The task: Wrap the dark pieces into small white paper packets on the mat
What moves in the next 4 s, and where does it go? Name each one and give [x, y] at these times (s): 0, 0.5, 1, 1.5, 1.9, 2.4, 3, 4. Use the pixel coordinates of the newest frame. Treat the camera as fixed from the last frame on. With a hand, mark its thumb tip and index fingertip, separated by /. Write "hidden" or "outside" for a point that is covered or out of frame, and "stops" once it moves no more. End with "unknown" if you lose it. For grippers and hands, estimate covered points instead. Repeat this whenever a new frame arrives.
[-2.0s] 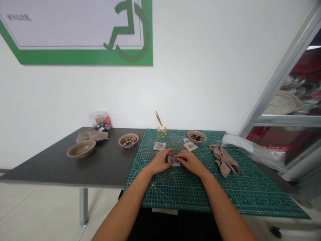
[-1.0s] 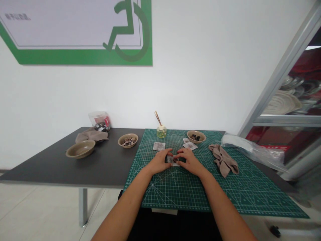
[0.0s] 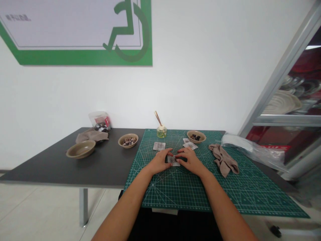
small dark piece: [177, 158] [177, 159] [179, 158] [188, 148] [190, 148] [182, 151] [180, 152] [177, 158]
smudged white paper square: [174, 161] [174, 161] [174, 161] [172, 157] [168, 154] [161, 148] stops
smudged white paper square: [191, 145] [191, 145] [191, 145] [189, 145] [189, 146] [176, 155] [179, 161] [176, 160]
small white paper scrap: [186, 141] [186, 141] [186, 141] [186, 141] [186, 141] [175, 148] [178, 153] [194, 149]
left hand: [171, 165]/[173, 150] [171, 165]/[173, 150] [171, 165]/[173, 150] [168, 160]/[171, 150] [167, 157]/[172, 151] [167, 156]/[170, 150] [175, 165]/[176, 162] [171, 164]/[175, 153]
right hand: [178, 159]/[175, 157] [178, 160]/[175, 160] [179, 161]/[177, 160] [188, 148]/[187, 148] [190, 149]/[190, 149] [183, 151]/[183, 151] [181, 151]/[180, 152] [180, 155]/[178, 154]

